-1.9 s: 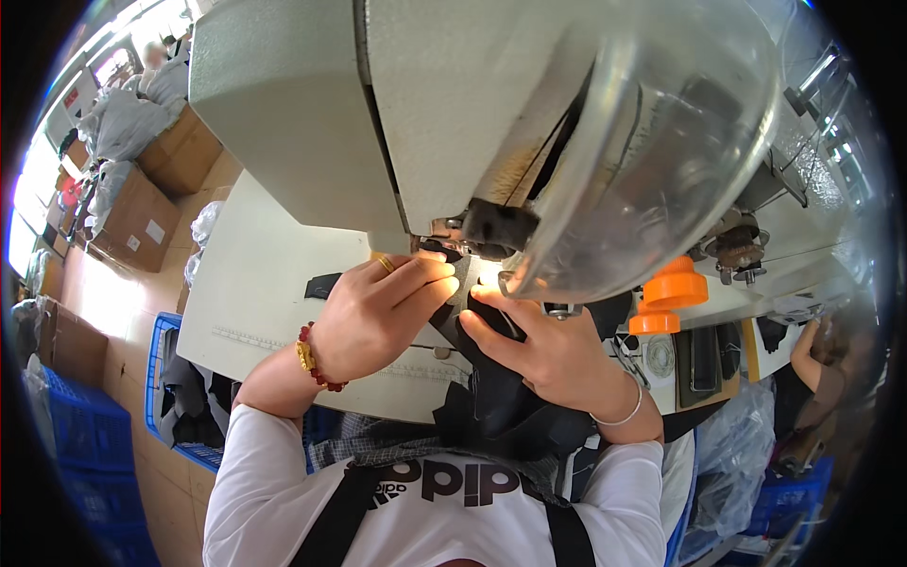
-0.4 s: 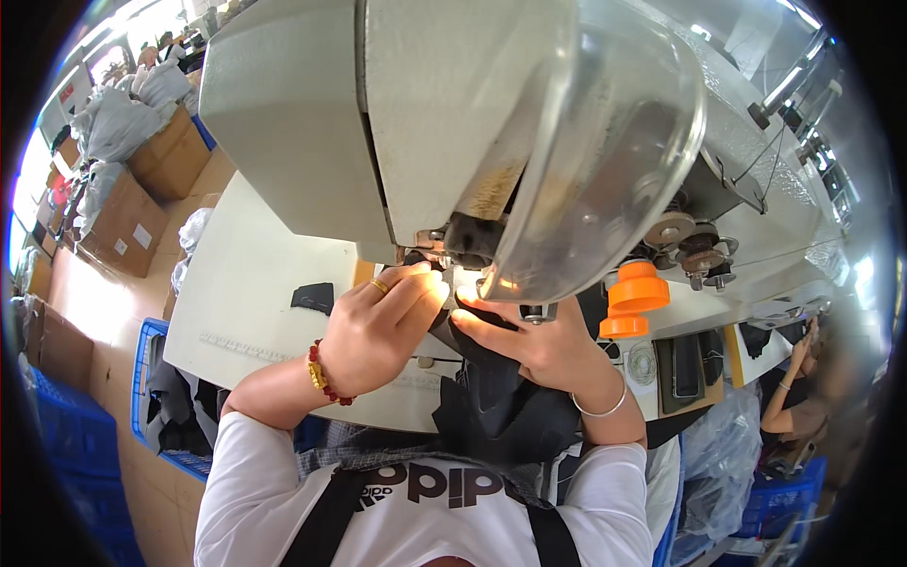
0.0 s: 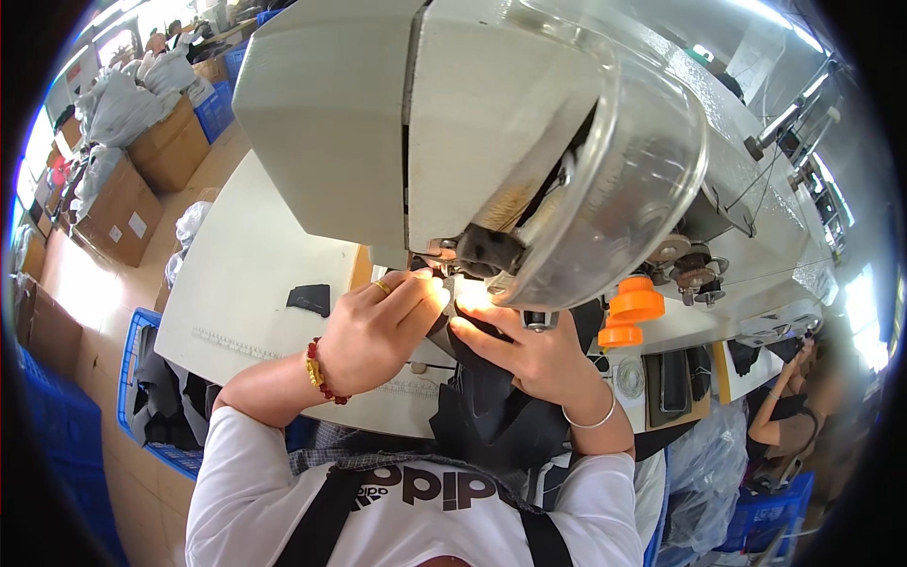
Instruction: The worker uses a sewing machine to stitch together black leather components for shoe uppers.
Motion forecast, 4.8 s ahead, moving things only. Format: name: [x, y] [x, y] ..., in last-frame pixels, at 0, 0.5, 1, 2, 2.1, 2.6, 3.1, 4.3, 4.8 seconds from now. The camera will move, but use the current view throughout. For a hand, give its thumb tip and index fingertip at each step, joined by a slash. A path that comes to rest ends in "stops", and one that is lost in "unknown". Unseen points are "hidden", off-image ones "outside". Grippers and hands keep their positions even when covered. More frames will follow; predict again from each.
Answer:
black leather shoe upper: [486, 354] [484, 355] [489, 360] [487, 352] [486, 351] [487, 345] [489, 335] [498, 280] [491, 294]
left hand: [421, 317]/[435, 294] [417, 317]/[431, 300] [410, 323]/[428, 307] [406, 315]/[417, 301] [408, 312]/[422, 298] [409, 304]/[425, 290] [408, 307]/[429, 288] [430, 313]/[434, 285] [431, 312]/[434, 278]
right hand: [503, 356]/[457, 328] [513, 353]/[476, 326] [516, 352]/[480, 330] [506, 345]/[476, 320] [505, 344]/[474, 316] [502, 344]/[476, 311] [513, 330]/[485, 316] [554, 312]/[520, 285] [546, 405]/[542, 327]

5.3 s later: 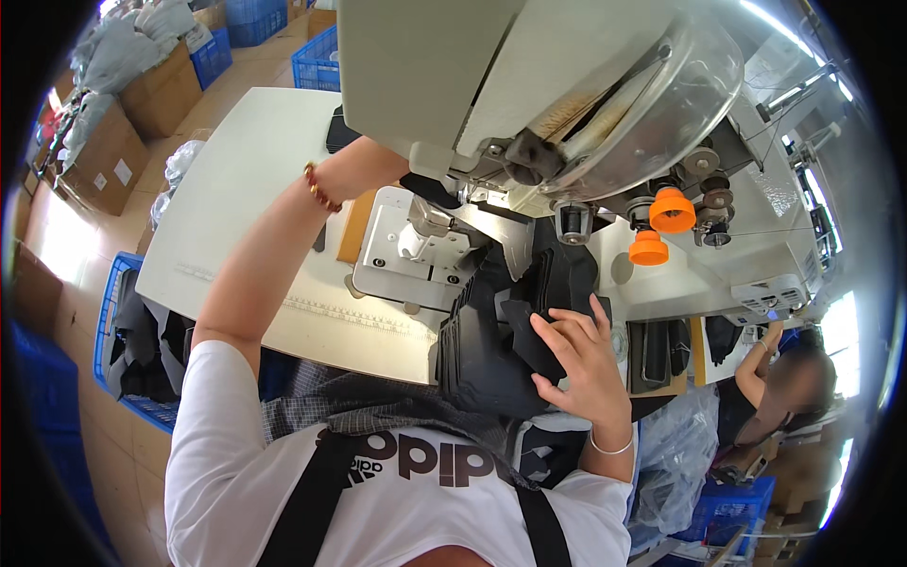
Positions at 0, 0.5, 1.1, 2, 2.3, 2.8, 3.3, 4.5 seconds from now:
black leather shoe upper: [439, 193] [410, 146] [230, 171] [220, 178] stops
black leather shoe upper: [507, 333] [507, 333] [507, 333] [508, 310] [511, 303] [547, 343] [545, 310] [458, 305]
small black leather piece: hidden hidden [316, 231] [324, 232] [327, 231] [333, 231] [327, 233] [477, 199]
left hand: [440, 155]/[441, 149] [462, 112]/[464, 114] [196, 215]/[190, 225] [311, 238]/[311, 234] [315, 237]/[316, 234] [319, 241]/[311, 239] [313, 242]/[309, 241] [461, 260]/[452, 243]
right hand: [539, 380]/[534, 319] [565, 291]/[555, 242] [536, 319]/[547, 276] [543, 261]/[561, 222] [556, 260]/[573, 215] [600, 312]/[617, 253] [584, 354]/[566, 301] [521, 276]/[519, 239]

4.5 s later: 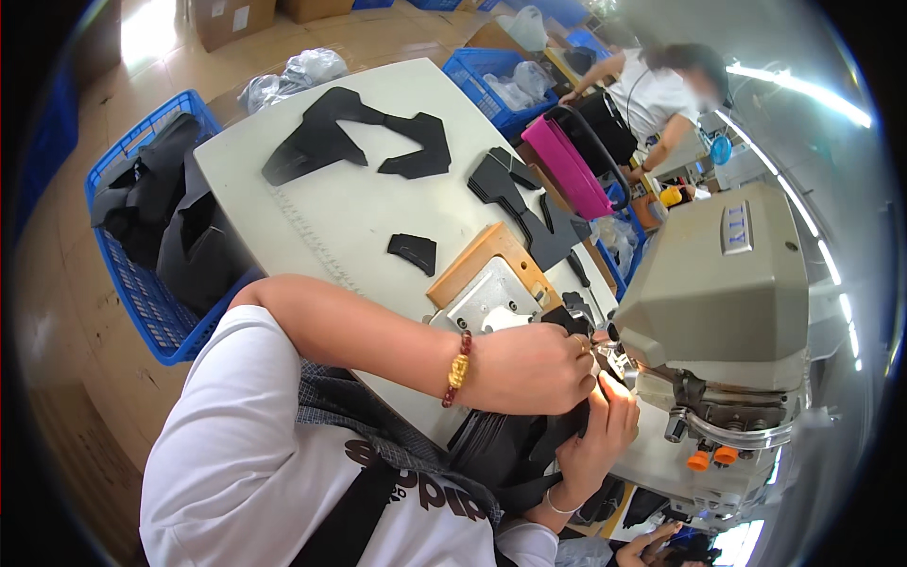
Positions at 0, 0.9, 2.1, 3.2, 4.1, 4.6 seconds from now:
black leather shoe upper: [556, 425] [530, 413] [545, 422] [532, 415] [547, 419] [535, 412]
small black leather piece: [567, 323] [489, 299] [513, 316] [511, 308] [502, 303] [514, 306]
left hand: [557, 383]/[562, 369] [520, 360]/[550, 350] [525, 384]/[553, 361] [518, 363]/[559, 351] stops
right hand: [577, 411]/[595, 385] [538, 426]/[554, 386] [546, 427]/[558, 398] [545, 416]/[552, 391] [552, 416]/[564, 390] [547, 404]/[554, 390]

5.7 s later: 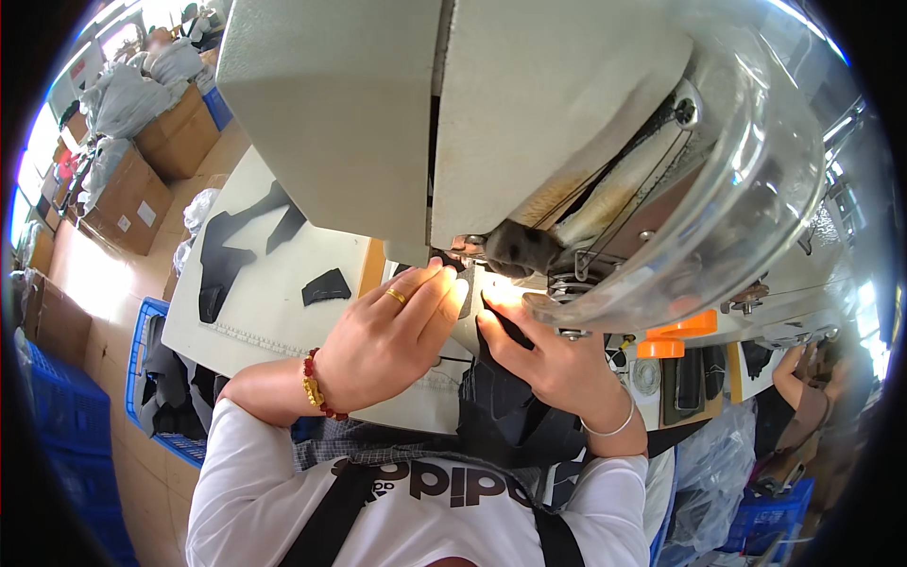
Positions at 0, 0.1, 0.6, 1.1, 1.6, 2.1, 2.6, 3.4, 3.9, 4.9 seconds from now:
black leather shoe upper: [500, 354] [501, 355] [503, 357] [515, 341] [520, 337] [496, 358] [494, 353] [491, 345] [501, 330] [541, 326]
small black leather piece: [448, 264] [447, 263] [447, 260] [427, 250] [434, 249] [438, 251] [436, 273] [439, 273] [441, 266] hidden
left hand: [427, 325]/[447, 291] [426, 326]/[446, 292] [425, 327]/[447, 292] [441, 325]/[451, 291] [448, 320]/[453, 292] [424, 306]/[447, 281] [409, 310]/[442, 295] [416, 309]/[441, 289] [407, 297]/[449, 277] [428, 287]/[441, 274]
right hand: [512, 348]/[490, 325] [512, 346]/[490, 323] [510, 344]/[489, 322] [519, 335]/[494, 310] [539, 345]/[498, 305] [514, 342]/[483, 310] [502, 338]/[466, 304] [496, 334]/[467, 301] [516, 314]/[473, 290] [538, 306]/[542, 289]

